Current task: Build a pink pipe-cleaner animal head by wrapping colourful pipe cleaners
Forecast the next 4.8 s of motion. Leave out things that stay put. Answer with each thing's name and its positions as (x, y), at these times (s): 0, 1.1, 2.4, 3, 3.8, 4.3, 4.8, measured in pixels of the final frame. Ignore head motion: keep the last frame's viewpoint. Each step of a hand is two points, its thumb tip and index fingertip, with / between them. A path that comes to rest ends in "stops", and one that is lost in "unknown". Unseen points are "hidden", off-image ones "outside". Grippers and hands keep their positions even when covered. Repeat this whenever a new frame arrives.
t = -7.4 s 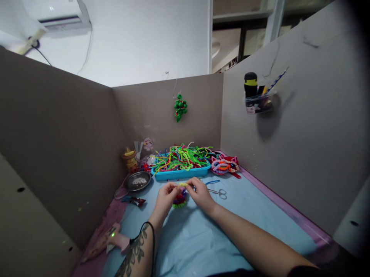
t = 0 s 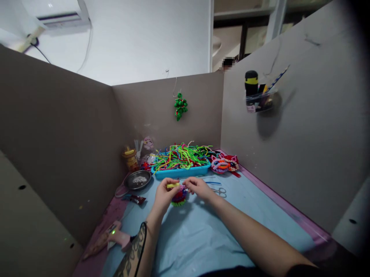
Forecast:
yellow pipe cleaner piece: (172, 185) (181, 187) stops
left hand: (180, 187)/(175, 184) (182, 189)/(183, 186) (181, 187)/(178, 186) (183, 189)/(181, 186) (180, 187)/(179, 185) (180, 188)/(182, 188) (180, 189)/(183, 187)
right hand: (186, 181)/(184, 185) (183, 186)/(183, 186) (183, 186)/(183, 186) (182, 189)/(183, 188) (183, 187)/(183, 183) stops

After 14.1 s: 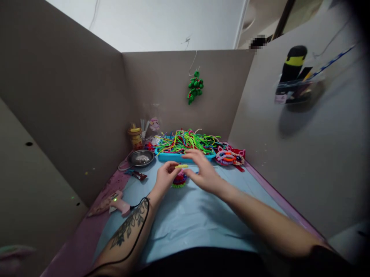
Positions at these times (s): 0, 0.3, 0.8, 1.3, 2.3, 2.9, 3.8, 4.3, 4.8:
yellow pipe cleaner piece: (182, 166) (179, 166) (182, 170) (184, 170) (183, 170) (187, 170) (186, 171) stops
left hand: (181, 168)/(179, 166) (180, 167)/(179, 166) (183, 170)/(183, 169) (184, 171)/(182, 168) (184, 172)/(184, 167) (183, 172)/(186, 170) (183, 171)/(185, 172) (183, 170)/(184, 175) (185, 171)/(183, 177)

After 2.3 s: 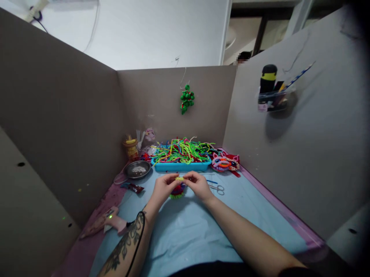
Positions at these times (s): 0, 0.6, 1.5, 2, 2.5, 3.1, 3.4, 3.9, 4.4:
left hand: (181, 181)/(180, 176) (179, 181)/(183, 179) (180, 181)/(182, 181) (180, 179)/(181, 185) (181, 180)/(181, 187) (180, 181)/(182, 180) (179, 180)/(182, 180) (179, 181)/(180, 180) (180, 181)/(179, 177)

